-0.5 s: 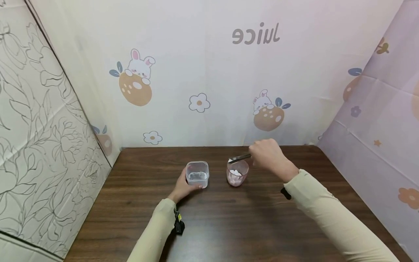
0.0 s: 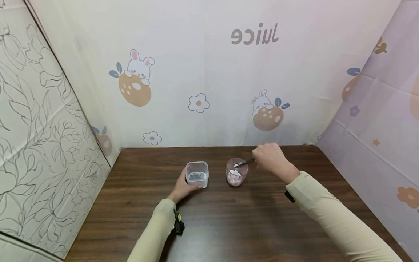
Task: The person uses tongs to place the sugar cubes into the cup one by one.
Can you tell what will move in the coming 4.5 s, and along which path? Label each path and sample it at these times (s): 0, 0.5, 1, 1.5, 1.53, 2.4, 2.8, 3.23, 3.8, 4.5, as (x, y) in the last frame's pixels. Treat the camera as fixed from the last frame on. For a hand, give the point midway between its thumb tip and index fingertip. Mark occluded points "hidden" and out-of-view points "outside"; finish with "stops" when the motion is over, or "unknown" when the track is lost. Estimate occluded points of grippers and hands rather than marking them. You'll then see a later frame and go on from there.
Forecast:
metal tongs: (247, 162) (246, 167) (246, 168) (247, 166) (247, 166) (253, 162) (248, 175) (244, 190) (237, 195) (235, 197)
right hand: (267, 163) (263, 166) (262, 168) (266, 165) (266, 165) (271, 164) (267, 176) (261, 190) (254, 195) (251, 198)

